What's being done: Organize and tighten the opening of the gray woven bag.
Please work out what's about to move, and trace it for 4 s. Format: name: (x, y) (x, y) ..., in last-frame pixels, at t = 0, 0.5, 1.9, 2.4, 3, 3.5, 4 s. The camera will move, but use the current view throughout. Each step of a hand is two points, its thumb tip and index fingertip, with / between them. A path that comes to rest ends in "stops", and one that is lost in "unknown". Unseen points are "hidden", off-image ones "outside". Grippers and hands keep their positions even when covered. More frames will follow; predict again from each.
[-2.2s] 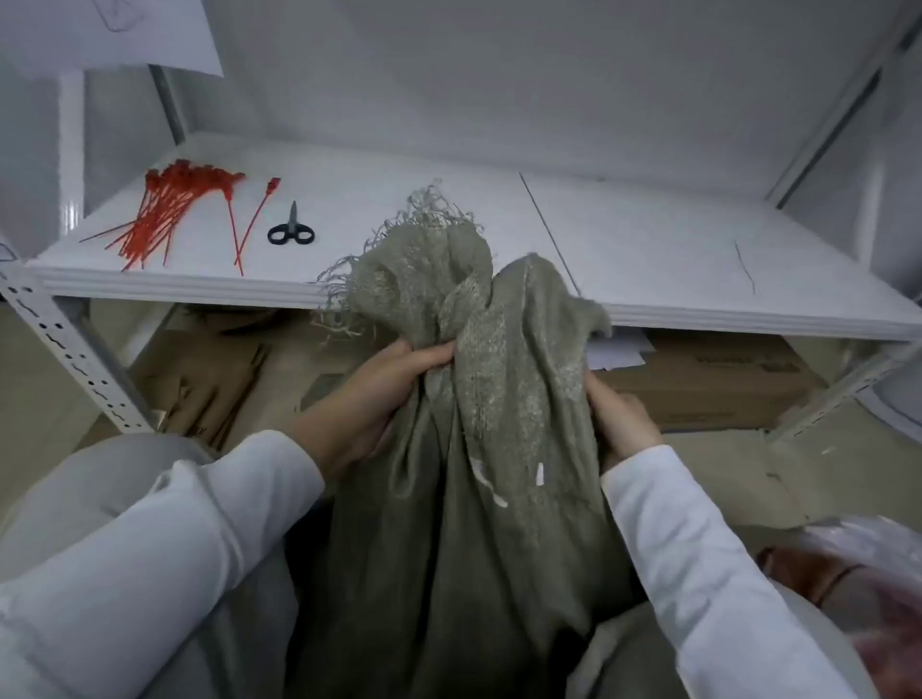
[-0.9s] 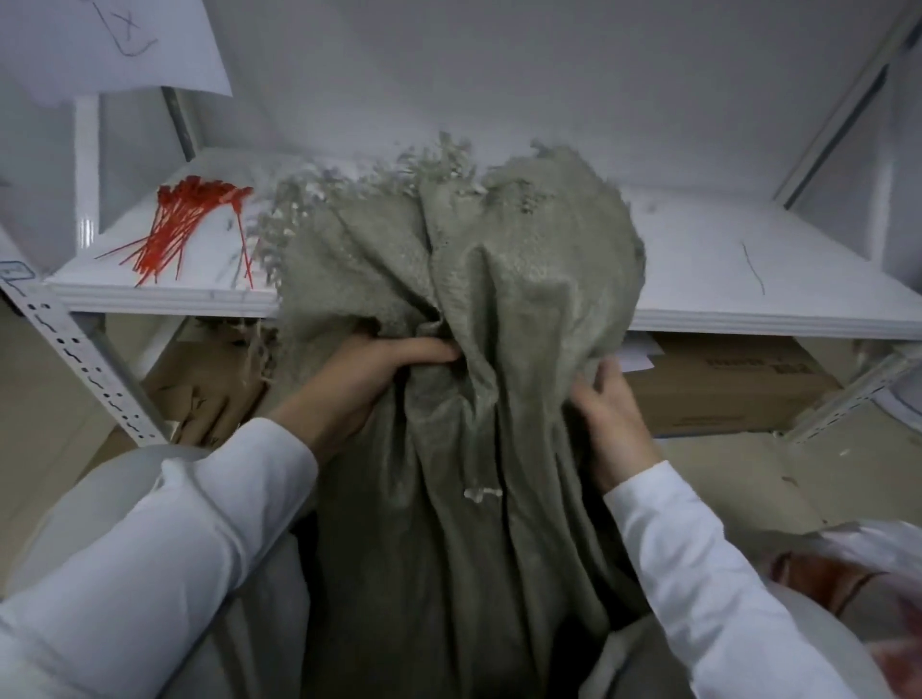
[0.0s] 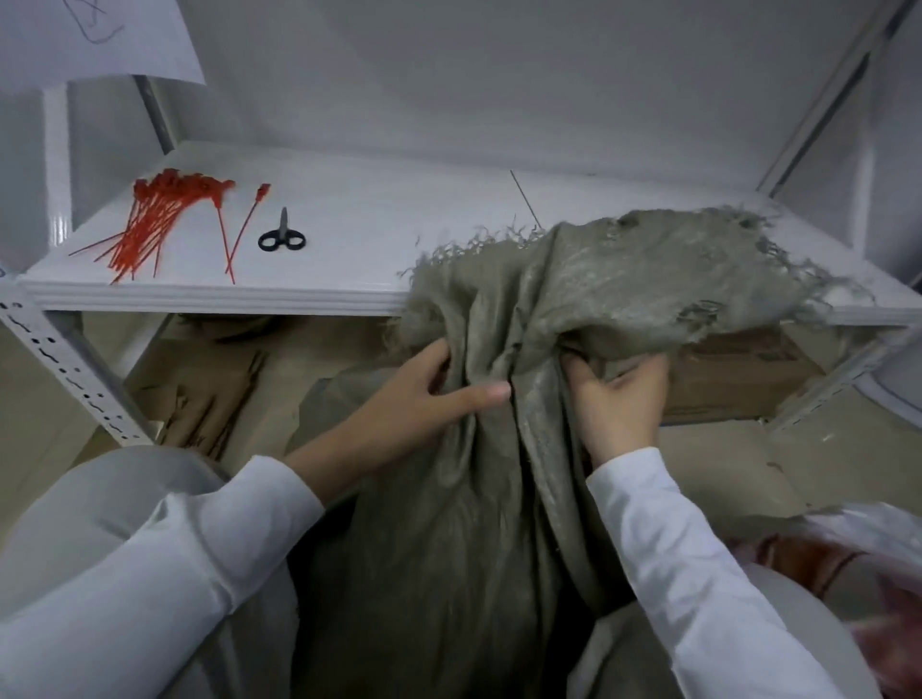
gray woven bag: (483, 454) (454, 432) (461, 428) (481, 439) (470, 445) (469, 450) (443, 429)
left hand: (521, 392)/(506, 349) (453, 332)/(453, 331) (451, 351)/(486, 342) (451, 342)/(441, 343) (456, 329)/(458, 325) (486, 399)/(506, 385) (417, 311)/(448, 310)
right hand: (562, 346)/(612, 325) (484, 402)/(458, 340) (507, 363)/(515, 344) (539, 331)/(559, 326) (502, 368)/(492, 388) (489, 302)/(481, 275) (501, 354)/(509, 323)

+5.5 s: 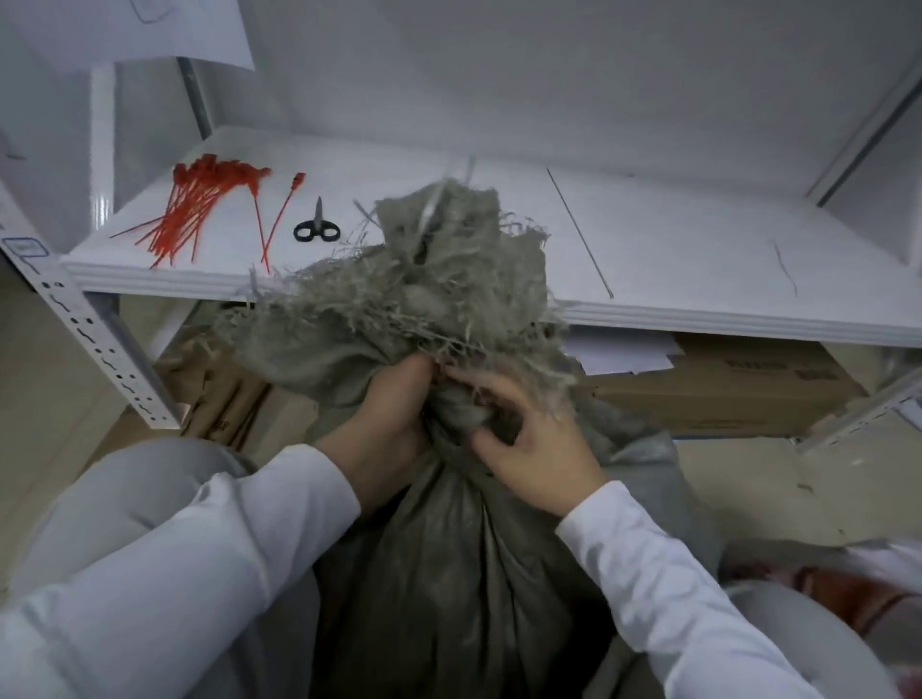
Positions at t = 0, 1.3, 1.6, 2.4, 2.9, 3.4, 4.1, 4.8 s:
gray woven bag: (461, 468) (490, 478) (473, 484) (483, 478) (498, 500) (465, 482) (459, 482) (483, 470)
left hand: (450, 359)/(473, 351) (496, 406)/(485, 379) (512, 411)/(457, 367) (478, 375)/(498, 381) (537, 436)/(522, 379) (499, 383)/(475, 373) (444, 355)/(444, 351) (462, 372)/(478, 400)
right hand: (473, 425)/(446, 376) (482, 416)/(506, 384) (460, 442)/(469, 427) (507, 363)/(524, 348) (564, 366)/(569, 372) (480, 372)/(495, 326) (532, 384)/(552, 356) (491, 383)/(518, 351)

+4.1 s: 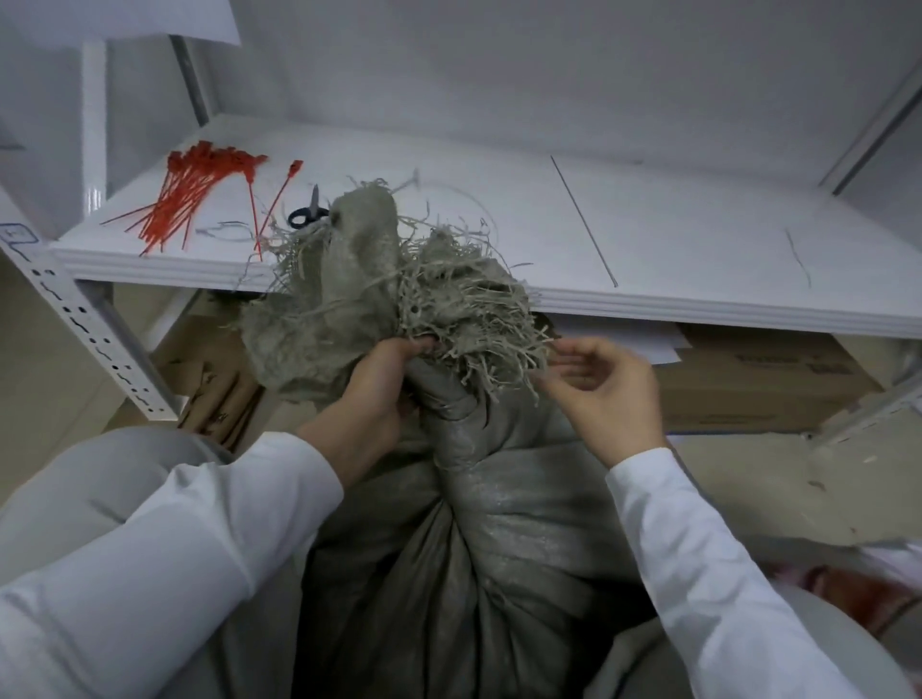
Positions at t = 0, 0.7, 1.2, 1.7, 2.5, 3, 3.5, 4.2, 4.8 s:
gray woven bag: (454, 476) (477, 464) (487, 479) (466, 476) (465, 466) (459, 489) (457, 516) (456, 530) (449, 517)
left hand: (439, 343)/(440, 340) (457, 362)/(472, 389) (545, 442)/(504, 351) (492, 354)/(470, 342) (475, 272)/(472, 278) (452, 356)/(479, 371) (450, 416)/(476, 432) (544, 502)/(495, 371) (474, 386)/(472, 362)
right hand: (530, 374)/(551, 344) (486, 373)/(516, 340) (498, 324)/(511, 327) (481, 352)/(480, 342) (441, 424)/(463, 379) (544, 419)/(553, 398) (479, 366)/(482, 358) (524, 341)/(535, 340) (520, 348)/(524, 331)

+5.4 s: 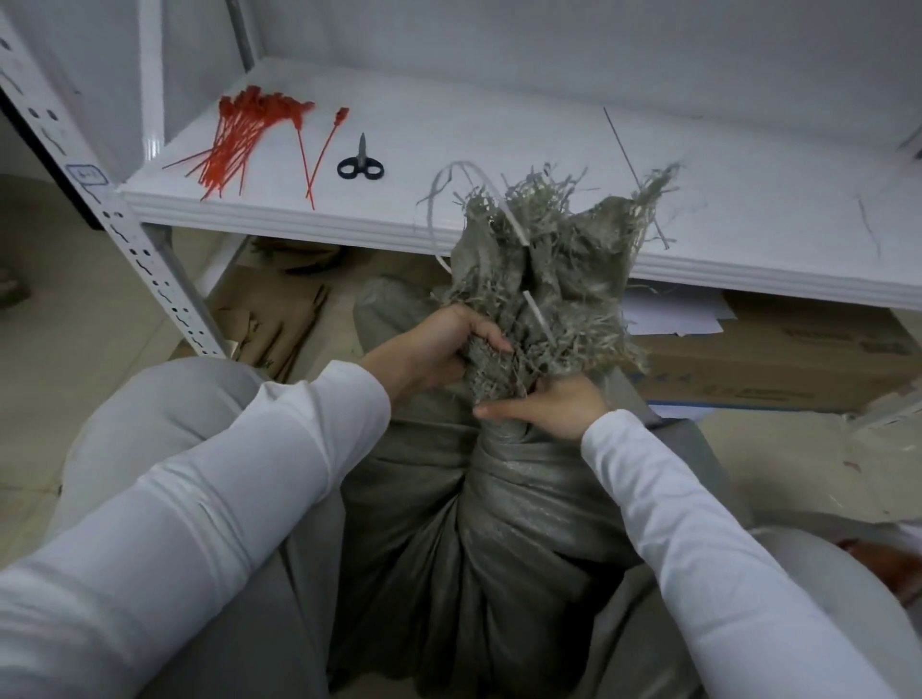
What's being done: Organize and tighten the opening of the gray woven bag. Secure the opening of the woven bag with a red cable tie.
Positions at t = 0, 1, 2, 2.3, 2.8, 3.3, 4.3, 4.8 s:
gray woven bag: (490, 461) (475, 475) (476, 470) (467, 464) (459, 438) (459, 422) (465, 449) (483, 483)
red cable tie: (304, 161) (304, 161) (304, 161) (304, 161) (304, 161) (317, 144) (488, 151) (607, 184)
red cable tie: (323, 150) (323, 150) (323, 150) (323, 150) (323, 150) (327, 138) (344, 156) (344, 156)
left hand: (506, 357)/(538, 336) (525, 326)/(486, 310) (516, 309)/(516, 301) (456, 287)/(457, 248) (338, 186)/(332, 168) (310, 197)/(310, 188) (410, 200)/(415, 232) (458, 228)/(455, 235)
right hand: (472, 413)/(499, 363) (479, 394)/(496, 388) (505, 326)/(522, 310) (483, 306)/(507, 278) (461, 279)/(489, 268) (457, 282)/(484, 272) (482, 300)/(544, 202) (534, 329)/(559, 198)

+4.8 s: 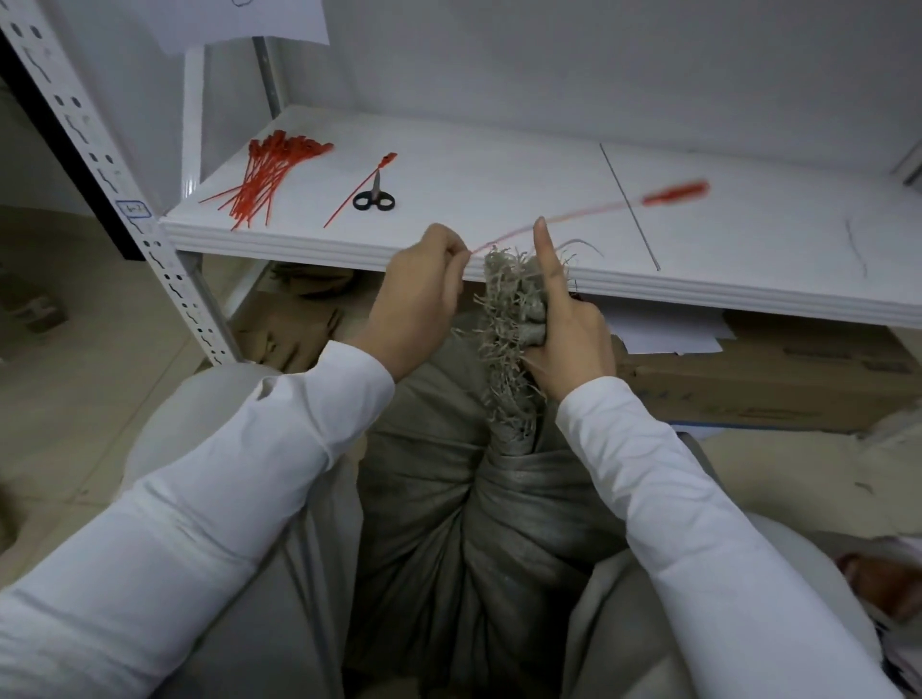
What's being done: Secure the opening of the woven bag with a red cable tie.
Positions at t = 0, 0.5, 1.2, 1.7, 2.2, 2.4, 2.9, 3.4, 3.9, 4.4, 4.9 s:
gray woven bag: (483, 483) (480, 481) (479, 485) (490, 483) (496, 471) (498, 467) (486, 467) (483, 466) (490, 473) stops
red cable tie: (591, 210) (619, 309) (600, 311) (654, 363) (698, 405) (742, 417) (638, 325) (654, 306) (575, 326) (572, 356) (546, 368)
left hand: (459, 250)/(457, 257) (486, 287)/(481, 282) (560, 397)/(520, 373) (522, 362)/(498, 338) (508, 332)/(483, 328) (490, 329)/(480, 334) (496, 325)/(485, 329) (522, 328)/(489, 329) (525, 341)/(520, 316) (532, 335)/(518, 310) (526, 339)/(509, 313)
right hand: (530, 341)/(548, 223) (532, 332)/(546, 290) (534, 333)/(548, 313) (549, 326)/(557, 321) (637, 365)/(629, 379) (667, 369)/(651, 367) (597, 359)/(626, 311) (575, 342)/(597, 344) (520, 360)/(520, 364) (556, 352)/(555, 354) (527, 366)/(516, 368)

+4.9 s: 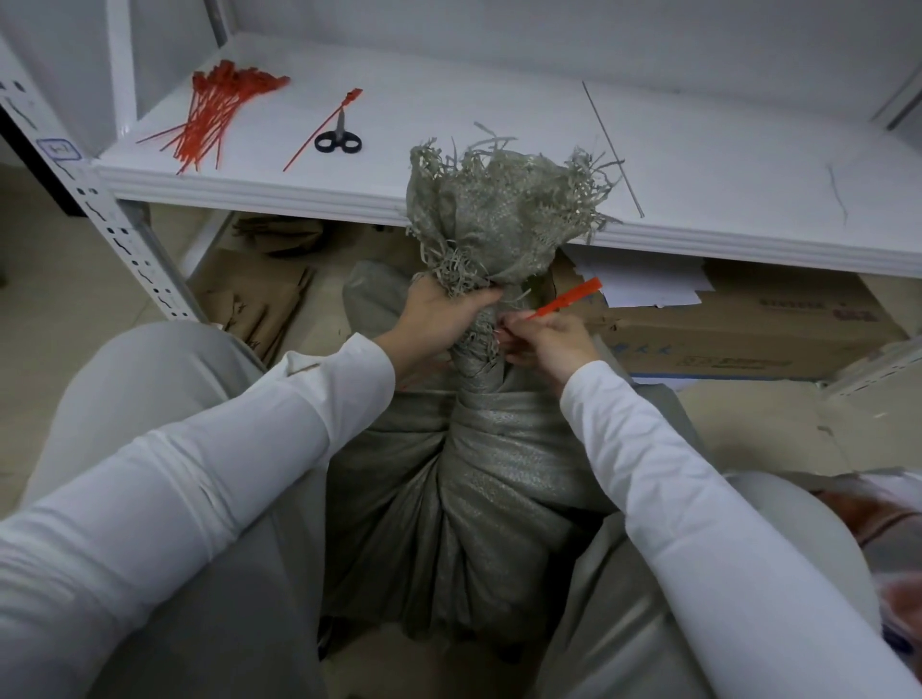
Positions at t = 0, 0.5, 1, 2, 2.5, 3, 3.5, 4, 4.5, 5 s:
gray woven bag: (468, 432) (471, 438) (471, 440) (475, 444) (474, 448) (470, 451) (470, 451) (471, 454) (474, 466) (478, 476)
red cable tie: (527, 317) (510, 325) (506, 335) (544, 331) (544, 343) (546, 343) (537, 338) (515, 358) (506, 391) (514, 393)
left hand: (506, 289)/(488, 262) (507, 290)/(491, 280) (504, 300)/(484, 290) (471, 384)/(486, 377) (455, 394)/(472, 397) (475, 388)/(480, 388) (491, 393)/(488, 397) (477, 396)/(480, 395) (482, 422)/(469, 415) (468, 400)/(470, 402)
right hand: (507, 318)/(495, 320) (466, 366)/(492, 335) (463, 364)/(493, 346) (498, 358)/(513, 327) (496, 368)/(513, 336) (495, 369)/(513, 358) (507, 366)/(509, 348) (526, 350)/(512, 359) (508, 395)/(504, 389) (521, 395)/(517, 402)

